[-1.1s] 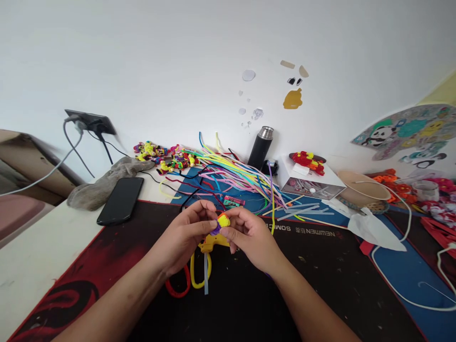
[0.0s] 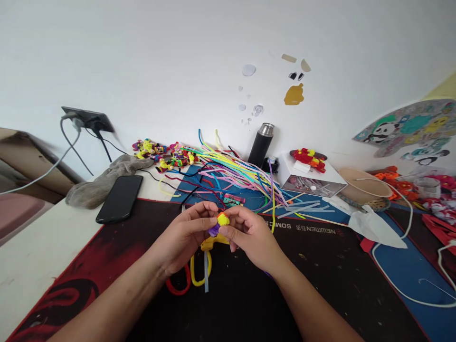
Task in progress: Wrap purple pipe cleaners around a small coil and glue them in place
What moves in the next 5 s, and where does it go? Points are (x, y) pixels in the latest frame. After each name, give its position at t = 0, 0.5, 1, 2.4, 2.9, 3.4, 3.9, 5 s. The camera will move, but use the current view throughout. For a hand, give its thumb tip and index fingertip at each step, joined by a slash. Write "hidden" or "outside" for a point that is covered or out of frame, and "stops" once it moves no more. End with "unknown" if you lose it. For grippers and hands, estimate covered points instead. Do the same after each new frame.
yellow-orange coil with purple pipe cleaners: (220, 223) (228, 213) (227, 213) (220, 209) (221, 208) (225, 209) stops
left hand: (222, 220)/(218, 212) (229, 224)/(222, 206) (225, 223)/(227, 211) (221, 213)/(218, 206) (226, 211)/(222, 209) (226, 210)/(222, 213) (225, 208)/(221, 215) (224, 213)/(219, 227)
right hand: (215, 229)/(220, 221) (230, 210)/(232, 216) (227, 212)/(230, 218) (218, 219)/(222, 229) (219, 217)/(223, 228) (220, 217)/(226, 228) (219, 217)/(221, 225) (225, 214)/(226, 217)

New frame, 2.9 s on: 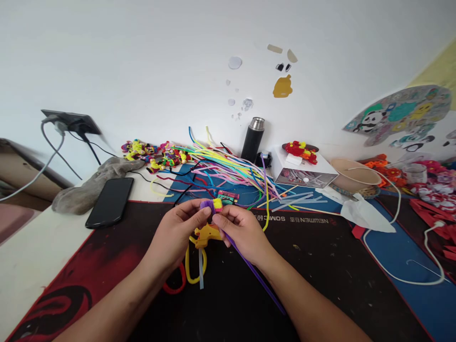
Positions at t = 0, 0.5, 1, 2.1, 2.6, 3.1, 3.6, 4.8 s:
left hand: (216, 207)/(213, 206) (216, 207)/(214, 210) (214, 205)/(212, 212) (215, 210)/(211, 224) (213, 217)/(220, 203) (211, 214)/(214, 201) (211, 213)/(211, 202) (211, 212)/(206, 207)
right hand: (210, 214)/(216, 225) (211, 214)/(218, 225) (209, 215)/(214, 223) (215, 211)/(219, 214) (215, 212)/(218, 214) (214, 211)/(217, 219) stops

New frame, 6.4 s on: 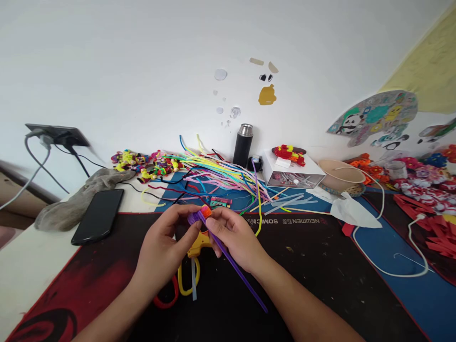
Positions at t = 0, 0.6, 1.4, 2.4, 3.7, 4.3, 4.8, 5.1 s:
right hand: (204, 219)/(206, 224) (200, 223)/(202, 232) (204, 220)/(203, 230) (203, 221)/(202, 232) (200, 223)/(202, 235) (200, 222)/(199, 238) (201, 221)/(201, 239) (203, 218)/(204, 236)

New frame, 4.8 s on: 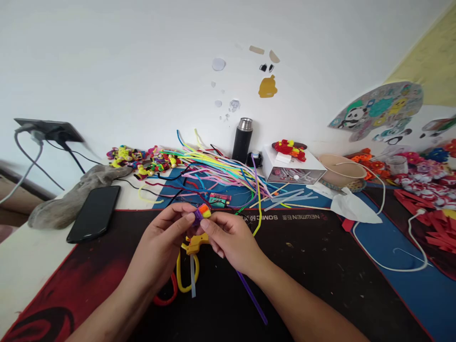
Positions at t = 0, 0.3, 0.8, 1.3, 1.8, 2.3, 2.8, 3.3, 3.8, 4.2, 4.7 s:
left hand: (199, 214)/(195, 210) (199, 212)/(196, 209) (197, 211)/(197, 212) (202, 214)/(202, 214) (206, 223)/(205, 212) (202, 218)/(197, 208) (202, 216)/(197, 208) (203, 216)/(196, 208) (200, 215)/(196, 209) (200, 215)/(197, 210) (204, 218)/(199, 211)
right hand: (199, 219)/(199, 236) (201, 215)/(202, 233) (201, 214)/(204, 222) (203, 214)/(207, 219) (201, 217)/(209, 221) (202, 215)/(208, 227) (200, 219)/(206, 230) stops

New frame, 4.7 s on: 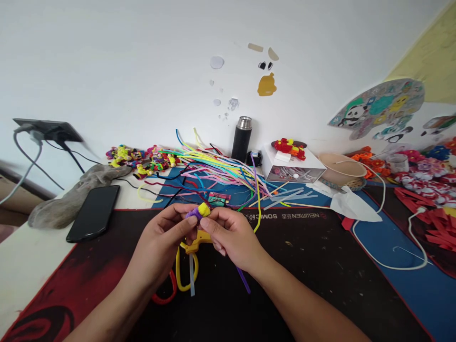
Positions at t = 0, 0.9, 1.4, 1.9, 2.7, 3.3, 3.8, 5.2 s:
left hand: (203, 217)/(198, 211) (199, 214)/(196, 211) (200, 214)/(199, 215) (199, 214)/(199, 221) (205, 216)/(205, 206) (202, 224)/(204, 213) (197, 216)/(193, 207) (199, 210)/(198, 208)
right hand: (197, 218)/(205, 230) (199, 217)/(203, 228) (199, 217)/(205, 229) (198, 217)/(205, 221) (204, 213)/(206, 213) (202, 215)/(207, 218) (198, 217)/(202, 227) (198, 217)/(201, 229)

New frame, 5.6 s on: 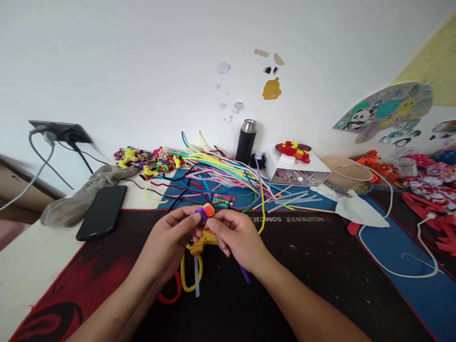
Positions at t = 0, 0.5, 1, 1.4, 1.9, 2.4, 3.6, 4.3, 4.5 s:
left hand: (206, 214)/(204, 212) (208, 213)/(205, 211) (209, 214)/(205, 211) (209, 214)/(206, 212) (207, 215)/(205, 218) (211, 214)/(211, 230) stops
right hand: (205, 218)/(207, 229) (206, 218)/(208, 230) (204, 220)/(207, 230) (203, 219)/(208, 231) (204, 219)/(209, 228) (205, 219)/(206, 214) stops

